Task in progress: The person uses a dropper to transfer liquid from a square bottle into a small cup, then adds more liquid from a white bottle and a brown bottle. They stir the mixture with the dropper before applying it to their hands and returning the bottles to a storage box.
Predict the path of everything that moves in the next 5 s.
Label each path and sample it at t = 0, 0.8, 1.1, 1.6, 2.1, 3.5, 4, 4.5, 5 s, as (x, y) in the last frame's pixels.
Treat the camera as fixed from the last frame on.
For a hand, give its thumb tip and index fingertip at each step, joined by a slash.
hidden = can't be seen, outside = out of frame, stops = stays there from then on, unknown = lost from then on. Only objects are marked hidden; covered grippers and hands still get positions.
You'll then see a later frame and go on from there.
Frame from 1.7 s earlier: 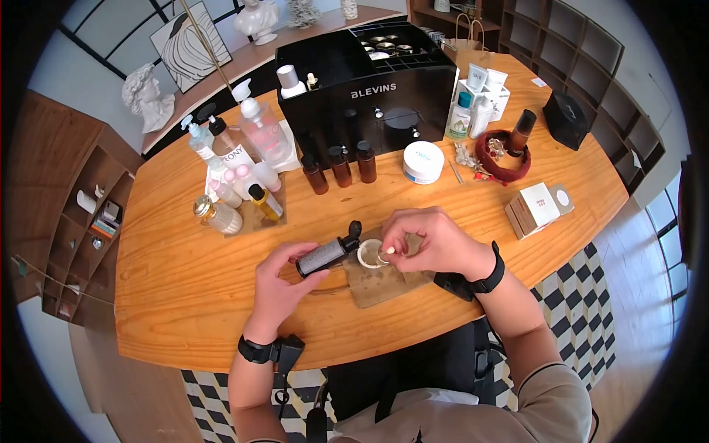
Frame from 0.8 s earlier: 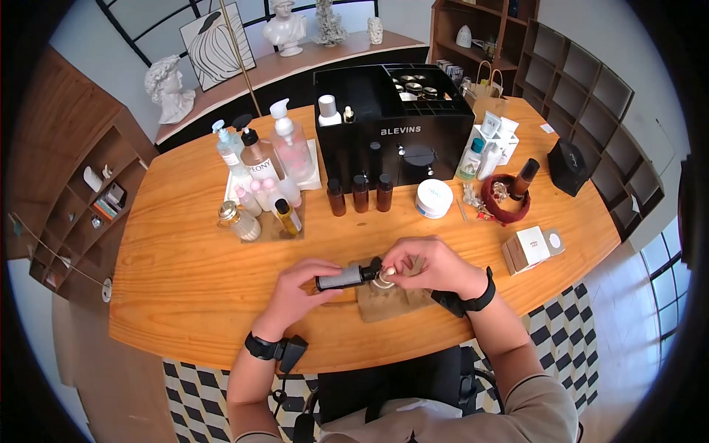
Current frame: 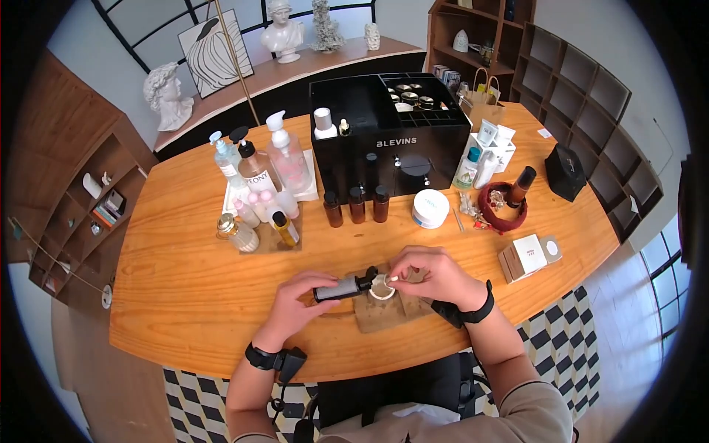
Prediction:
left hand: (337, 302)/(331, 272) (337, 302)/(331, 278) (337, 304)/(328, 282) (335, 303)/(324, 287) (336, 305)/(327, 282) (337, 304)/(328, 284) (336, 304)/(328, 286) (336, 304)/(327, 279) (336, 302)/(327, 278)

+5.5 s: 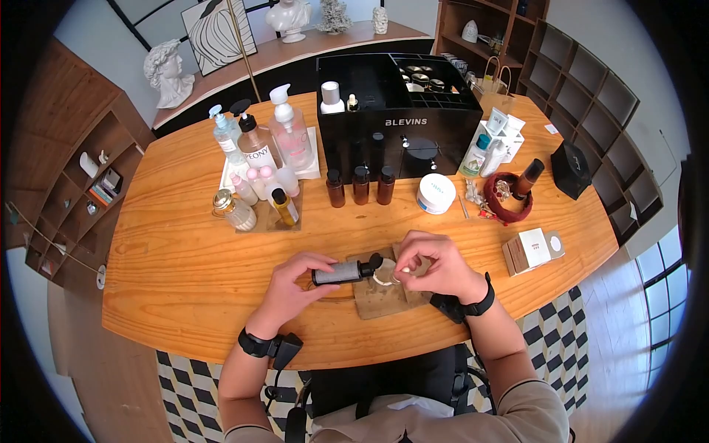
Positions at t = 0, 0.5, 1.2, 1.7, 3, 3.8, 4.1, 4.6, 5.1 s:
left hand: (336, 289)/(327, 257) (336, 285)/(327, 262) (336, 287)/(327, 262) (334, 284)/(328, 266) (335, 286)/(328, 269) (337, 289)/(333, 267) (335, 287)/(327, 267) (332, 284)/(331, 265) (334, 284)/(335, 270)

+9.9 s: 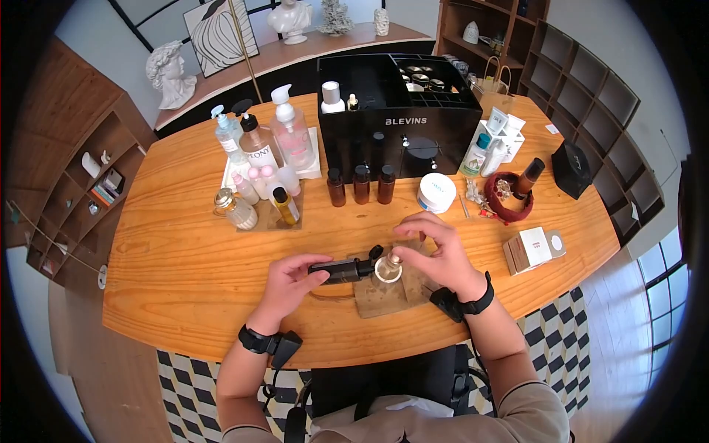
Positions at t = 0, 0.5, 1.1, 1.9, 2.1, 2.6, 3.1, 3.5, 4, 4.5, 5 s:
dark flip-cap bottle with grey label: (340, 271) (337, 259) (337, 259) (341, 261) (346, 89) (328, 68) stops
brown flip-cap bottle with white label: (337, 188) (337, 188) (337, 188) (337, 188) (337, 188) (337, 188) (337, 188) (337, 188) (334, 190) (334, 236) (357, 250)
left hand: (326, 275)/(327, 256) (321, 267)/(321, 249) (319, 264)/(321, 249) (315, 264)/(330, 245) (306, 248)/(332, 241) (317, 252)/(336, 248) (324, 257)/(338, 254) (328, 260)/(336, 258) (297, 240)/(309, 258) (338, 251)/(315, 211) (362, 272)/(356, 247)
right hand: (394, 257)/(395, 239) (399, 278)/(392, 262) (389, 285)/(377, 263) (366, 250)/(363, 233) (364, 67)/(368, 52) (330, 55)/(333, 46) (331, 57)/(334, 47) (311, 111)/(309, 109) (333, 183)/(331, 173) (327, 228)/(315, 209) (357, 248)/(359, 230)

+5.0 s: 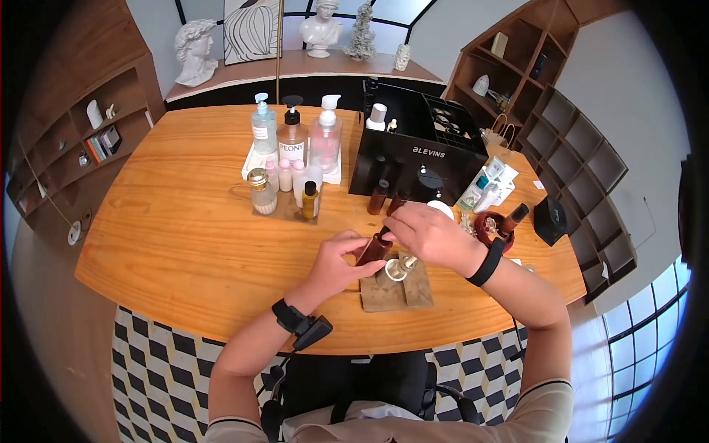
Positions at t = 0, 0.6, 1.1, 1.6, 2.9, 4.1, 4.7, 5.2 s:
brown flip-cap bottle with white label: (376, 248) (375, 257) (370, 255) (374, 262) (385, 247) (360, 263) (359, 271) (359, 272)
left hand: (380, 266)/(378, 243) (380, 269)/(377, 249) (378, 269)/(374, 249) (379, 277)/(376, 254) (380, 268)/(380, 230) (359, 276)/(360, 238) (358, 283)/(361, 255) (357, 283)/(362, 262)
right hand: (389, 240)/(395, 225) (391, 238)/(387, 224) (386, 243)/(392, 229) (390, 251)/(393, 236) (401, 254)/(421, 203) (410, 266)/(408, 255) (412, 264)/(413, 255) (413, 264)/(415, 258)

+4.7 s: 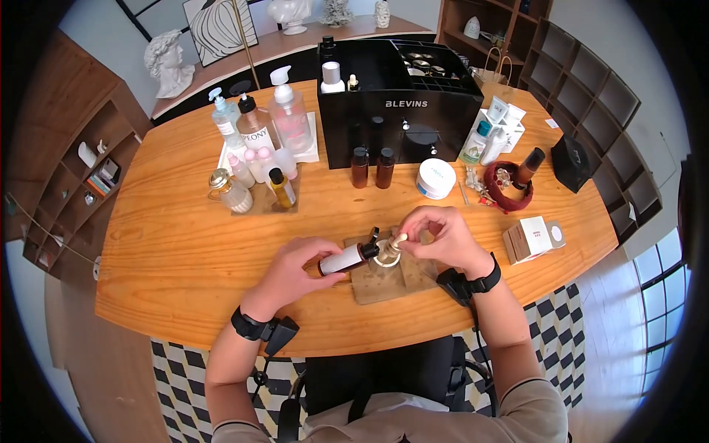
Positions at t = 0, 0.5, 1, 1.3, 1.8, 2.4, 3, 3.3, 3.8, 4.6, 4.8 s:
brown flip-cap bottle with white label: (347, 259) (347, 261) (344, 262) (343, 262) (333, 239) (324, 235) (345, 245) stops
left hand: (341, 277)/(337, 245) (341, 277)/(341, 253) (337, 277)/(338, 254) (336, 278)/(337, 252) (329, 261)/(328, 226) (324, 253)/(317, 220) (336, 258)/(342, 234) (336, 254)/(345, 230) (337, 254)/(343, 236) (335, 251)/(341, 232) (334, 250)/(341, 231)

